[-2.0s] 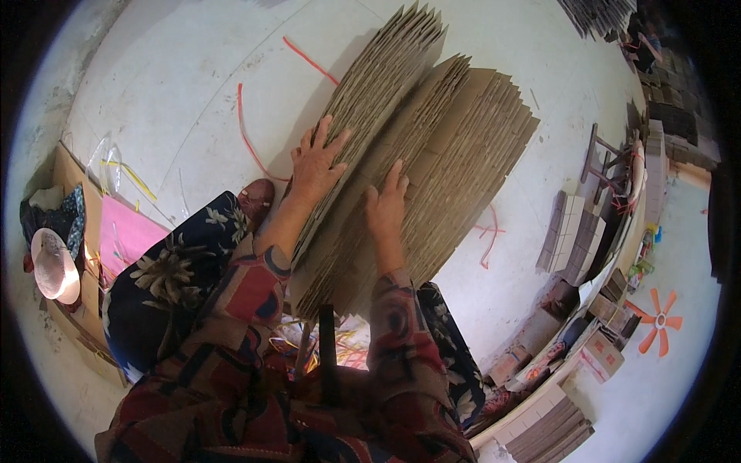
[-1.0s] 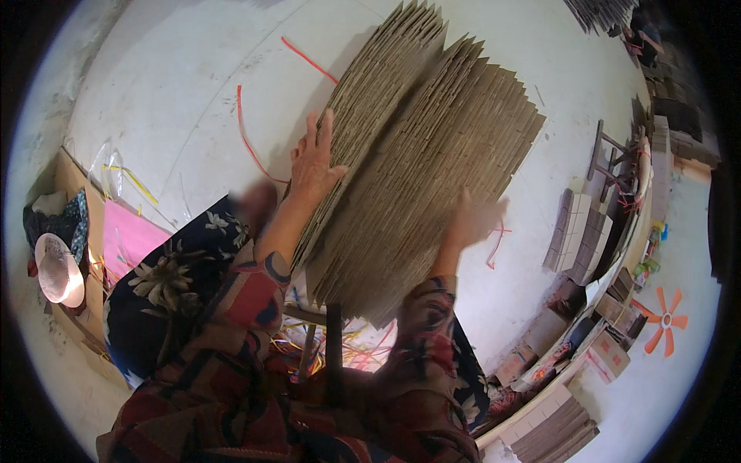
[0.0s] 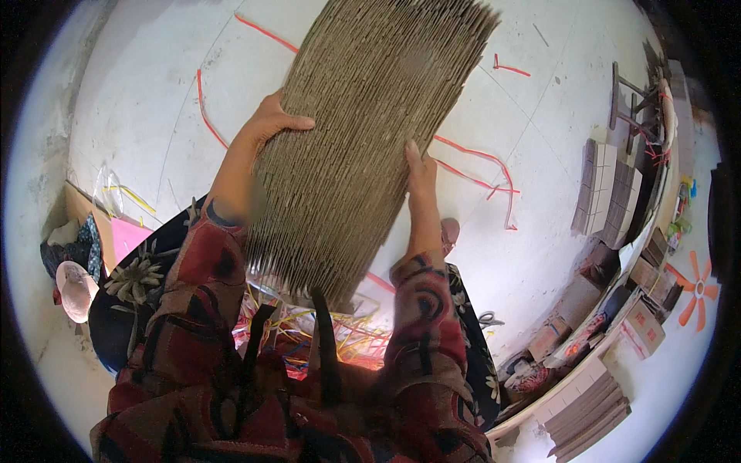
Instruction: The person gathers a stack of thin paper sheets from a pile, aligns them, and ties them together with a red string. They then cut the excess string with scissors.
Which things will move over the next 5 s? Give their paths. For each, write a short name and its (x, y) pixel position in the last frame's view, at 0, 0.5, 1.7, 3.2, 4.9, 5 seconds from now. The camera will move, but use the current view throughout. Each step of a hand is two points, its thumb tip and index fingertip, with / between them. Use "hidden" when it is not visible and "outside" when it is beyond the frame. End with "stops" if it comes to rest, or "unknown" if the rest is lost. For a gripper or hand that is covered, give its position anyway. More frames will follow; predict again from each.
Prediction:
large stack of brown cardboard sheets: (353, 139) (347, 142) (480, 17) (362, 135) (379, 135) (380, 135)
left hand: (315, 128)/(312, 97) (304, 137)/(303, 104) outside (320, 122)/(315, 80) (308, 126)/(307, 89) (309, 125)/(308, 88)
right hand: (409, 148)/(408, 144) (397, 156)/(397, 144) (520, 88)/(545, 53) (414, 144)/(424, 126) (342, 102)/(331, 81) (344, 99)/(333, 79)

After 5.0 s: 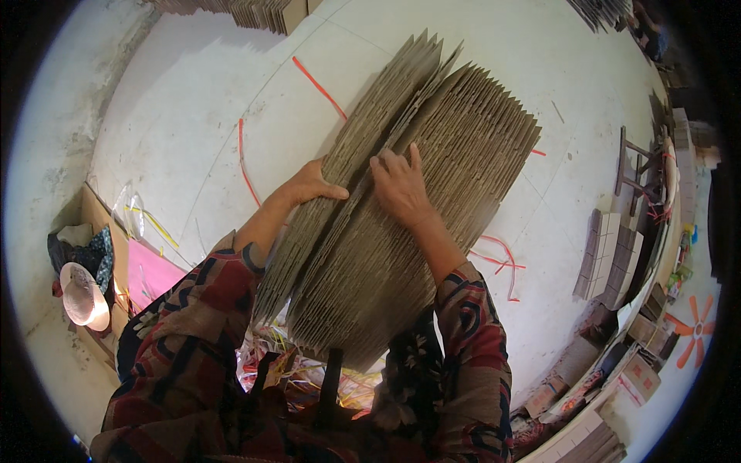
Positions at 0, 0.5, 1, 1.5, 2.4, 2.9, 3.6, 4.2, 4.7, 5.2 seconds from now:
thin bundle of brown cardboard sheets: (343, 168) (341, 166) (340, 166) (343, 167) (348, 166) (352, 172) (336, 158) (343, 179) (338, 176) (360, 182)
left hand: (349, 198)/(348, 158) (341, 193)/(343, 165) (340, 191)/(343, 170) (341, 189)/(340, 173) (340, 191)/(332, 160) (349, 204)/(330, 142) (329, 187)/(313, 152) (329, 213)/(315, 173) (325, 214)/(304, 155) (363, 212)/(340, 154)
right hand: (382, 176)/(374, 156) (379, 176)/(371, 166) (385, 175)/(375, 166) (387, 176)/(381, 165) (368, 189)/(358, 179) (363, 193)/(366, 168) (379, 207)/(371, 179) (372, 206)/(361, 179) (373, 207)/(369, 183) (377, 207)/(376, 193)

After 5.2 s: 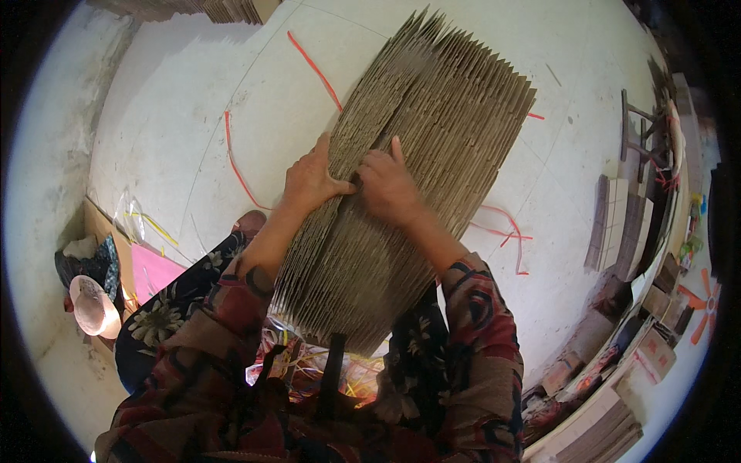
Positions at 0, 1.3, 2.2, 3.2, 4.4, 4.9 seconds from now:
large stack of brown cardboard sheets: (408, 194) (414, 186) (411, 182) (402, 187) (405, 181) (405, 179)
left hand: (351, 190)/(323, 134) (350, 198)/(342, 142) (348, 199)/(338, 144) unknown
right hand: (365, 184)/(361, 170) (525, 121)/(520, 123) (520, 112)/(522, 108) (510, 106)/(512, 106) (490, 86)/(502, 93) (489, 78)/(500, 85)

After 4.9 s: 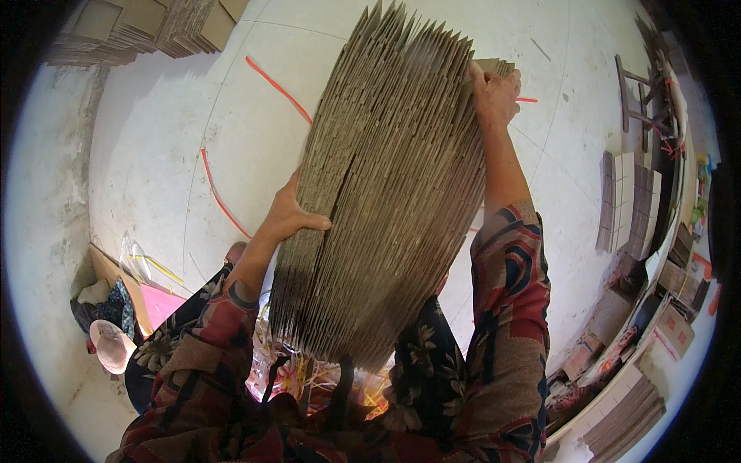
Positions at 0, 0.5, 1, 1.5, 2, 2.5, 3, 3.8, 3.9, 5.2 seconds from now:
thin bundle of brown cardboard sheets: hidden (326, 172) (326, 176) (327, 175) (326, 174) (324, 174) (325, 174) (326, 172) (325, 173) (212, 108)
left hand: (327, 224)/(310, 168) (325, 223)/(311, 168) (327, 224)/(310, 167) (326, 224)/(311, 166) (326, 224)/(309, 166) (325, 223)/(309, 167) (326, 219)/(307, 167) (326, 214)/(306, 166) (328, 214)/(305, 164) (216, 76)/(204, 39)
right hand: (470, 67)/(485, 72) (472, 74)/(481, 63) (447, 62)/(472, 64) (440, 52)/(462, 63) (447, 60)/(464, 40) (446, 65)/(422, 46) (437, 55)/(395, 28) (429, 51)/(385, 23) (426, 49)/(380, 25) (317, 225)/(323, 194)

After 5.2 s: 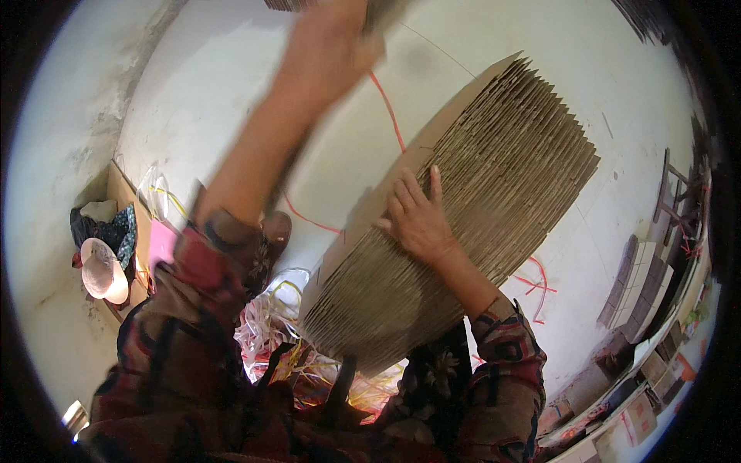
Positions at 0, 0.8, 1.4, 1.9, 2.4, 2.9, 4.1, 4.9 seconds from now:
large stack of brown cardboard sheets: (457, 214) (456, 224) (460, 214) (465, 216) (461, 224) (464, 242) stops
thin bundle of brown cardboard sheets: (336, 69) (250, 117) stops
red plastic string: (391, 116) (391, 116) (393, 105) (426, 98) (538, 168) (577, 255) (564, 268) (534, 236)
left hand: (364, 41)/outside (264, 169)/(261, 163) (404, 114)/(393, 116) (426, 80)/(429, 81) (502, 156)/(510, 159) (536, 223)/(535, 217) (520, 237)/(525, 236) (522, 238)/(524, 236)
right hand: (380, 222)/(395, 194) (388, 221)/(403, 201) (384, 221)/(399, 202) (382, 223)/(395, 204) (380, 222)/(394, 201) (428, 251)/(439, 227) (479, 250)/(487, 251) (511, 238)/(509, 238)

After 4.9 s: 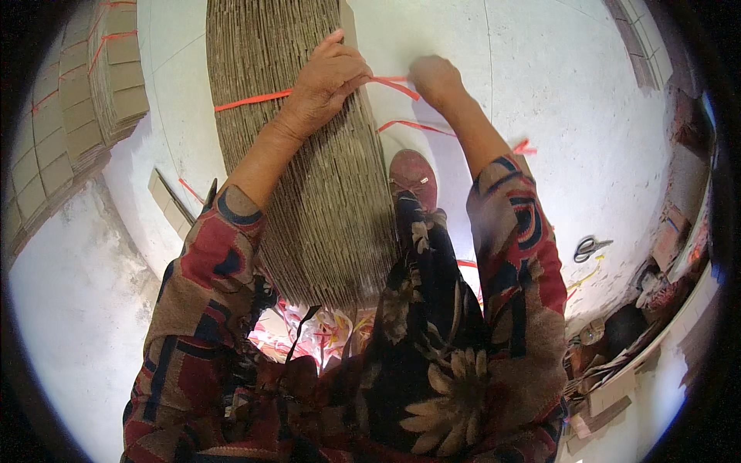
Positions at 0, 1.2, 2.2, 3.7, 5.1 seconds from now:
red plastic string: (284, 94) (335, 73) (328, 90) (333, 92) (318, 94)
left hand: (365, 78)/(367, 73) (332, 75)/(335, 65) (274, 97)/(269, 100) (294, 76)/(289, 98) (276, 66)/(275, 91)
right hand: (419, 74)/(419, 75) (350, 98)/(338, 84) (388, 85)/(396, 95) (387, 111)/(391, 114) (366, 53)/(382, 77)

